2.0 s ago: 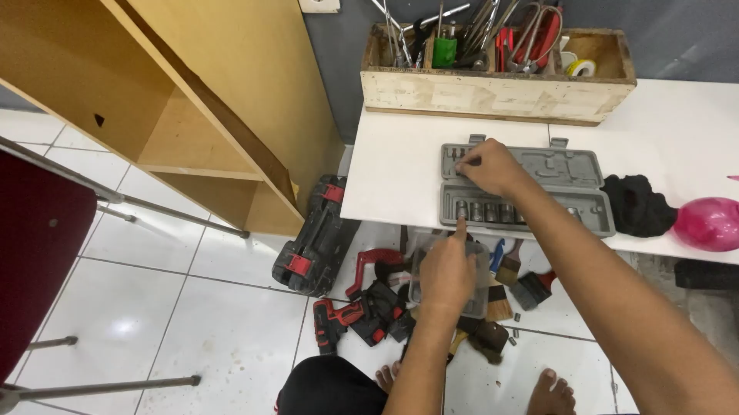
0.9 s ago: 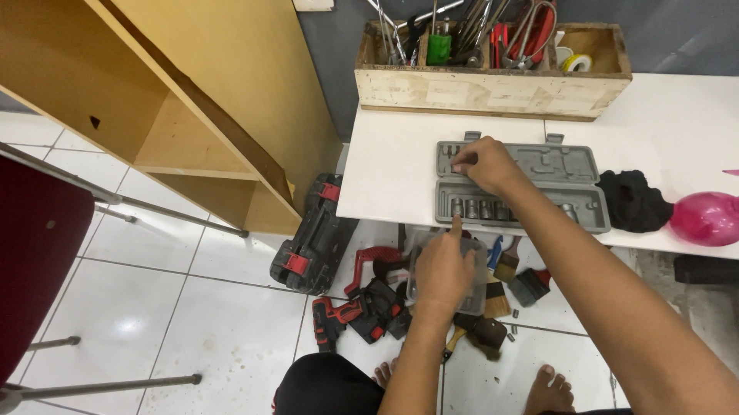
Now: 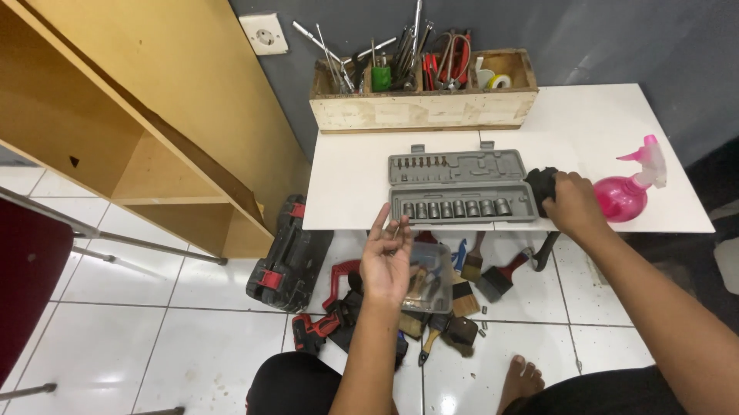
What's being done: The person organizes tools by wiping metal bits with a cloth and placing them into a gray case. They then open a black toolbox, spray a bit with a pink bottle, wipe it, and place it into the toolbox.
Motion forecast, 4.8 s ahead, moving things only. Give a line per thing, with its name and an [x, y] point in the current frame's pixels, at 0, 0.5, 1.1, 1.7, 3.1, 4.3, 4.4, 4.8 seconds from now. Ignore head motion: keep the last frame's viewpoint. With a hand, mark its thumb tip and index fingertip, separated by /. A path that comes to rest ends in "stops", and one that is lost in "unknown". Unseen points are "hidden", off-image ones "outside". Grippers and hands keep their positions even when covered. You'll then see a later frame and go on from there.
black cloth: [543, 187] [482, 223] [434, 269] [469, 260] [460, 263] [494, 236] [488, 248] [459, 270]
left hand: [399, 246]/[388, 209] [418, 249]/[403, 189] [403, 237]/[413, 202] [459, 243]/[457, 240] [447, 237]/[457, 234] [440, 232]/[440, 230] [451, 240]/[448, 235] [443, 235]/[444, 235]
right hand: [551, 201]/[556, 192] [503, 231]/[485, 211] [442, 279]/[443, 259] [465, 238]/[459, 224] [453, 250]/[442, 242] [481, 219]/[475, 208] [467, 240]/[463, 222] [452, 268]/[444, 246]

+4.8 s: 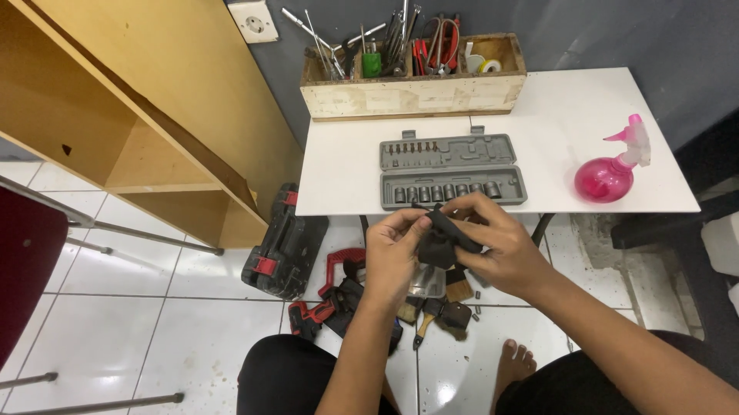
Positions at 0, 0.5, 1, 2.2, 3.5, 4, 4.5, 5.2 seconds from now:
black cloth: [443, 239] [442, 242] [442, 238] [448, 235] [447, 238] [451, 244] [453, 250] [547, 141]
right hand: [441, 244]/[433, 222] [437, 237]/[431, 219] [439, 239]/[433, 220] [442, 231]/[437, 215] [451, 232]/[441, 218] [445, 233]/[440, 216] [441, 237]/[430, 220] [556, 147]/[558, 124]

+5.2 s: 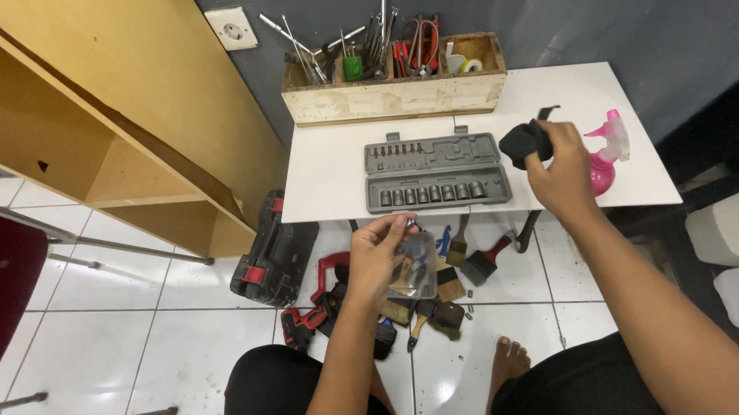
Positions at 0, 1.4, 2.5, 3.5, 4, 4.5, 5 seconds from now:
black cloth: [525, 141] [524, 171] stops
small metal socket bit: [411, 224] [408, 236] [388, 165] [391, 165] [391, 164] [385, 165] [385, 165]
left hand: [405, 218]/[416, 217] [407, 221]/[408, 219] [386, 231]/[372, 201] [386, 228]/[371, 200] [387, 233]/[378, 199] [387, 244]/[379, 197] [386, 251]/[375, 205]
right hand: [535, 146]/[536, 123] [411, 243]/[408, 234] [390, 166]/[390, 164] [393, 164]/[390, 161] [391, 162]/[390, 159] [419, 177]/[414, 170] [450, 203]/[445, 194]

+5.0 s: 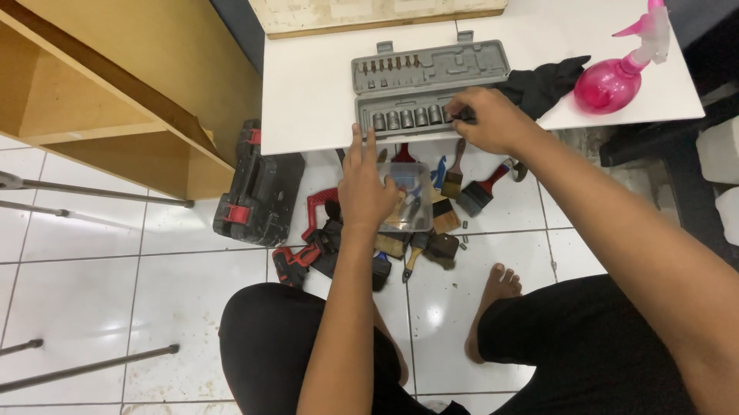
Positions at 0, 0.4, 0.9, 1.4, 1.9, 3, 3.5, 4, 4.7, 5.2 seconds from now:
black cloth: [543, 86] [543, 86] [543, 86] [543, 86] [543, 86] [555, 73] [544, 81] stops
left hand: [386, 182]/[371, 130] [371, 169]/[370, 134] [385, 174]/[400, 122] [401, 163]/[406, 112] [397, 154]/[407, 114] [394, 135]/[395, 117] [397, 135]/[397, 115] [449, 146]/[461, 98] [469, 151]/[473, 108] [433, 134]/[430, 102]
right hand: [457, 124]/[451, 115] [463, 144]/[452, 130] [459, 138]/[456, 124] [466, 85]/[466, 75] [470, 52]/[469, 18] [514, 83]/[509, 71] [468, 120]/[468, 110] [470, 57]/[475, 22] [459, 27]/[464, 26] [467, 25]/[468, 26]

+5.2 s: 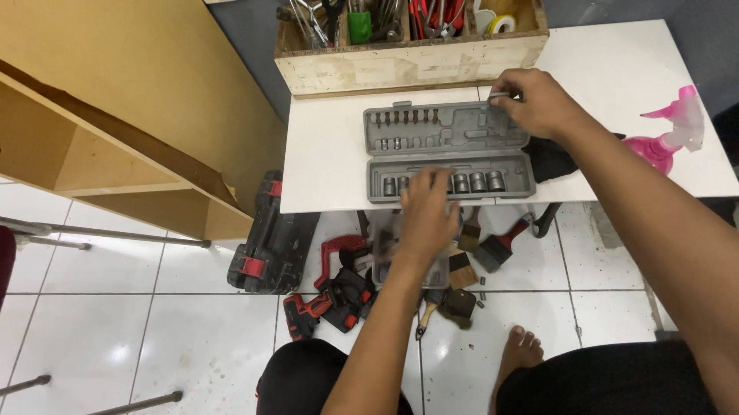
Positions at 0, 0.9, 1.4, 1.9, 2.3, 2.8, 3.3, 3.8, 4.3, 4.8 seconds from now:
gray socket case: [448, 152] [457, 182] [456, 179] [458, 179] [456, 178] [456, 179] [457, 178] [456, 178] [455, 173] [430, 140]
left hand: [457, 203]/[455, 172] [404, 190]/[402, 204] [404, 200]/[397, 212] [416, 212]/[416, 174] [403, 208]/[410, 175] [404, 207]/[409, 176] [406, 205]/[409, 178] [413, 208]/[402, 157] [428, 220]/[396, 173] [388, 179]/[375, 128]
right hand: [494, 99]/[494, 99] [507, 201]/[506, 201] [502, 207]/[501, 208] [497, 210]/[503, 207] [504, 204]/[505, 172] [501, 203]/[504, 176] [502, 203]/[504, 175] [498, 203]/[494, 157] [509, 184]/[496, 149] [523, 180]/[531, 135]

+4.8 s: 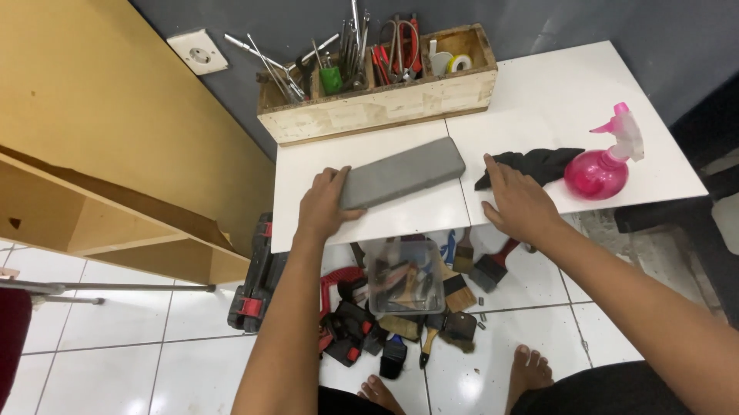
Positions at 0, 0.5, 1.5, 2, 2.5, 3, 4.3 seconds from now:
gray socket case: [398, 174] [379, 152] [333, 149] stops
left hand: [363, 214]/[347, 169] [341, 174]/[335, 142] [364, 170]/[361, 142] [377, 172]/[368, 141] [373, 169]/[367, 141] [322, 197]/[325, 169] [267, 288]/[260, 283]
right hand: [486, 203]/[488, 161] [485, 205]/[484, 176] [491, 215]/[486, 185] [489, 216]/[484, 185] [490, 215]/[484, 185] [494, 224]/[483, 197] [472, 302]/[464, 287]

